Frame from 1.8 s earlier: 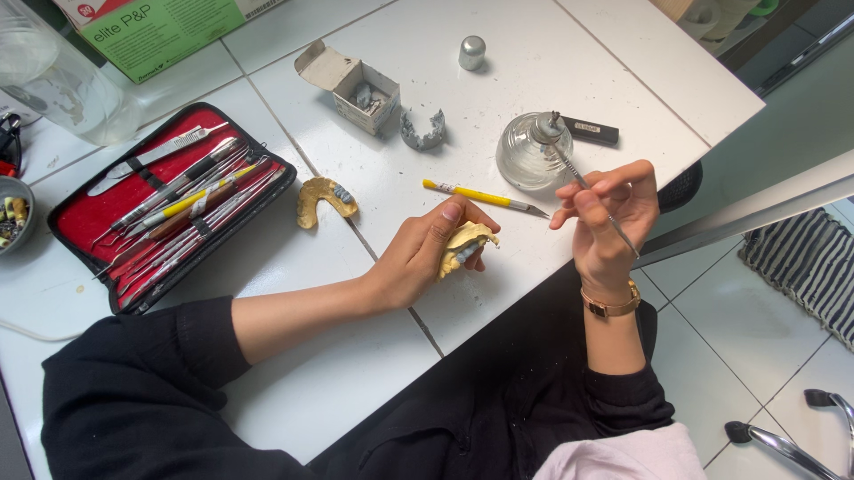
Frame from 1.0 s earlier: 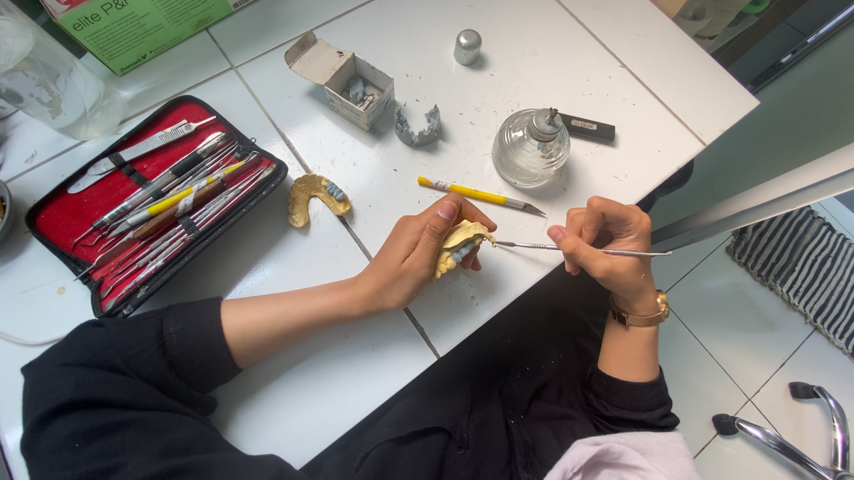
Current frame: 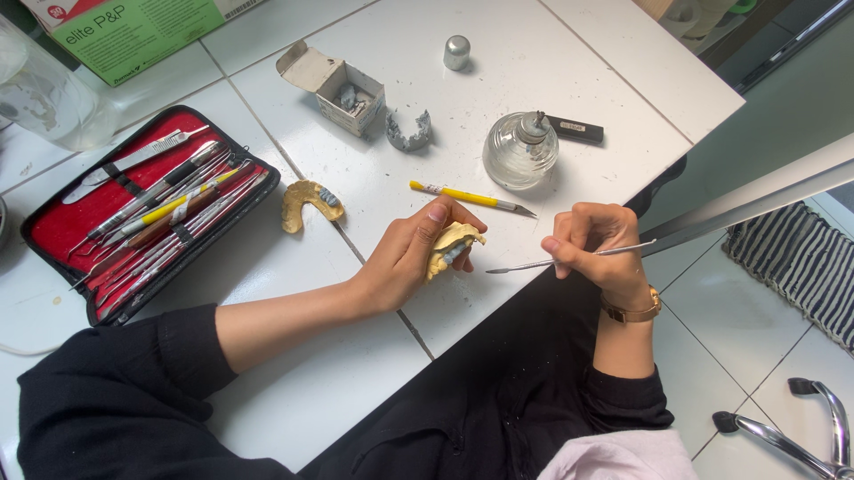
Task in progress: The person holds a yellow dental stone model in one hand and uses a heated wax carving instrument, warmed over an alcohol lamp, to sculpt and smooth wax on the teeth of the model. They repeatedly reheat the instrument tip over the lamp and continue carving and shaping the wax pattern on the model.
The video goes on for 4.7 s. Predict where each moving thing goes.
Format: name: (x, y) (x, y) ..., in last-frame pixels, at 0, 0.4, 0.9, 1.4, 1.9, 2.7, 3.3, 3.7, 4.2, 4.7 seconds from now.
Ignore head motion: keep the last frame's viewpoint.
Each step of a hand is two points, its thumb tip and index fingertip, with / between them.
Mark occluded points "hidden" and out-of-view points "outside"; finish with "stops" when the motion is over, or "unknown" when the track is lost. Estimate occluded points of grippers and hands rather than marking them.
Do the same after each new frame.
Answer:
metal wax carving instrument: (572, 259) (603, 191) (601, 160) (602, 176) (550, 225) (575, 281) (573, 285) stops
left hand: (436, 205)/(478, 236) (439, 205)/(479, 237) (440, 204)/(480, 236) (441, 202)/(483, 234) (446, 210)/(486, 243) (449, 218)/(483, 249) stops
right hand: (548, 242)/(582, 257) (613, 159)/(626, 187) (618, 129)/(621, 157) (626, 142)/(619, 166) (541, 234)/(530, 224) (539, 270)/(570, 258) (534, 273)/(561, 263) stops

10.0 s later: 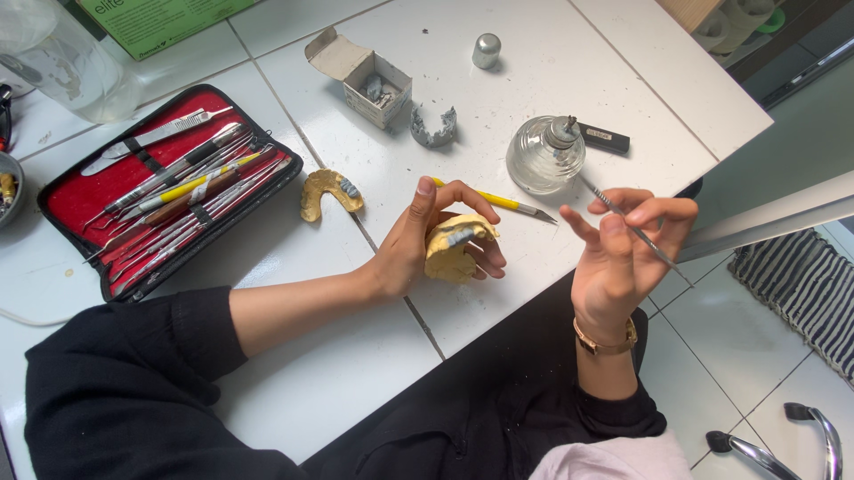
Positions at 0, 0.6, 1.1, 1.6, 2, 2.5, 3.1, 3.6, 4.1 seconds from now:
yellow dental stone model with full palate: (456, 247) (448, 227) (453, 212) (461, 228) (471, 249) (477, 266) (465, 269) stops
metal wax carving instrument: (631, 225) (626, 184) (629, 182) (629, 184) (615, 182) (613, 183) (544, 285) (536, 301) (538, 304)
left hand: (418, 177)/(489, 224) (405, 157)/(477, 199) (498, 242)/(464, 175) (490, 276)/(472, 185) (493, 298)/(489, 214) (489, 316)/(506, 228) (480, 323)/(484, 232) (484, 322)/(488, 231) (489, 323)/(486, 233)
right hand: (610, 221)/(640, 217) (622, 178)/(642, 183) (619, 174)/(641, 184) (625, 174)/(641, 185) (609, 174)/(630, 175) (603, 178)/(625, 176) (522, 263)/(553, 262) (512, 271)/(529, 283) (515, 273)/(531, 285)

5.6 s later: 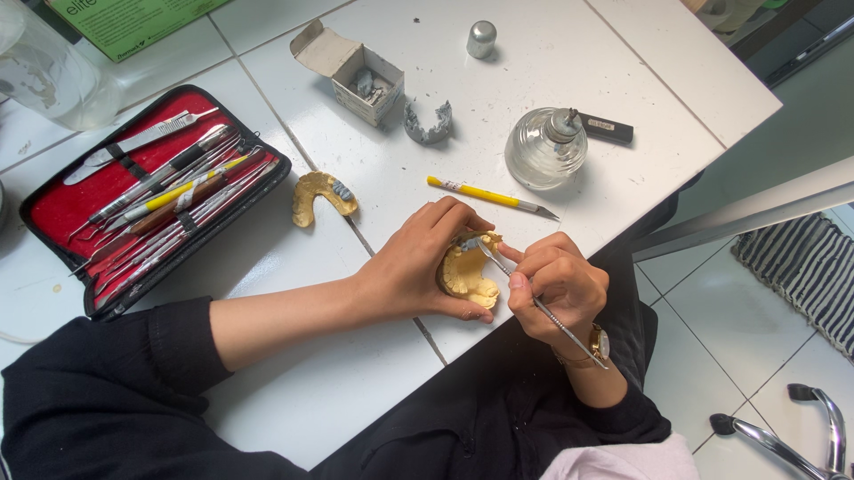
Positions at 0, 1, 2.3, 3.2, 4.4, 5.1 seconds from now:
metal wax carving instrument: (540, 304) (541, 306) (545, 311) (541, 312) (544, 311) (563, 269)
right hand: (515, 271)/(531, 286) (513, 273)/(529, 288) (518, 278)/(530, 292) (515, 278)/(525, 293) (515, 276)/(526, 289) (542, 248)/(570, 247)

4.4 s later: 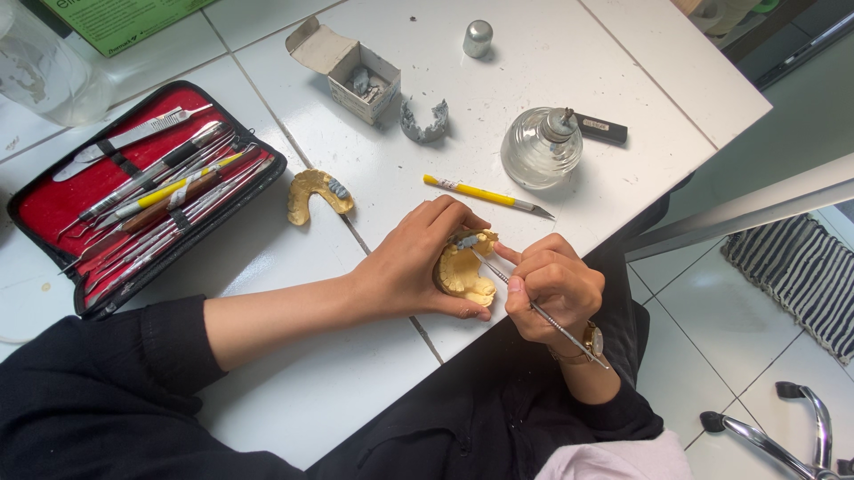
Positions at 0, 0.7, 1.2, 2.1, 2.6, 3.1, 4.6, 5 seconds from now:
yellow dental stone model with full palate: (464, 268) (466, 266) (462, 249) (460, 241) (462, 242) (461, 242) (447, 238) (445, 237)
metal wax carving instrument: (539, 309) (558, 267) (587, 235) (593, 220) (608, 175) (610, 173) (583, 170) (582, 170)
left hand: (485, 321)/(479, 232) (485, 318)/(489, 225) (461, 287)/(491, 178) (473, 273)/(482, 190) (482, 288)/(478, 199) (482, 284)/(476, 209) (466, 278)/(468, 208) (466, 279)/(464, 209)
right hand: (511, 275)/(522, 288) (538, 247)/(565, 246) (573, 228)/(597, 225) (593, 224)/(612, 221) (615, 207)/(636, 201) (613, 183)/(634, 179) (581, 183)/(600, 184) (579, 182)/(597, 185)

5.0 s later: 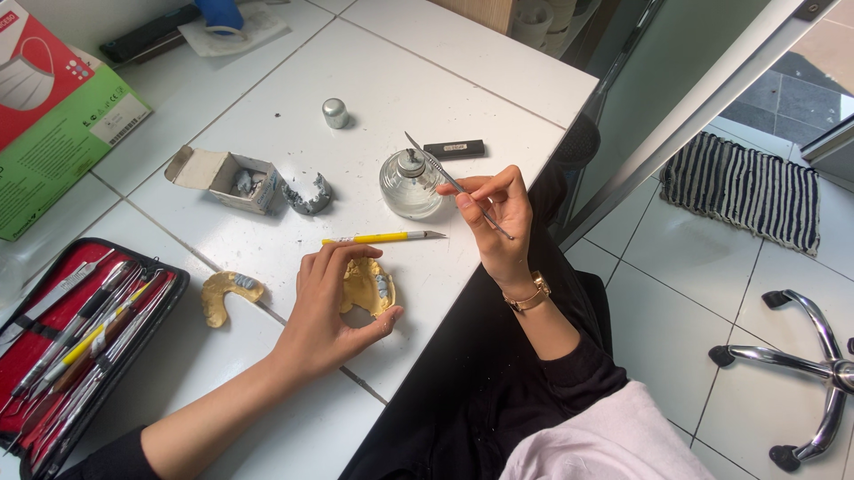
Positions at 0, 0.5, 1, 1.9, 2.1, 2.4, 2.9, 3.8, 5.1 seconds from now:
metal wax carving instrument: (459, 187) (458, 188) (460, 188) (463, 187) (467, 187) (468, 188) (454, 225) (465, 233) (468, 231)
left hand: (398, 316)/(376, 256) (397, 316)/(375, 253) (398, 316)/(374, 254) (401, 316)/(376, 253) (401, 316)/(376, 252) (401, 316)/(376, 254) (400, 314)/(376, 254) (409, 321)/(386, 238) (403, 314)/(372, 247)
right hand: (461, 198)/(478, 194) (462, 198)/(477, 195) (464, 196)/(480, 194) (470, 193)/(484, 190) (477, 189)/(489, 187) (482, 188)/(493, 185) (469, 225)/(463, 217) (453, 232)/(474, 226) (454, 228)/(474, 223)

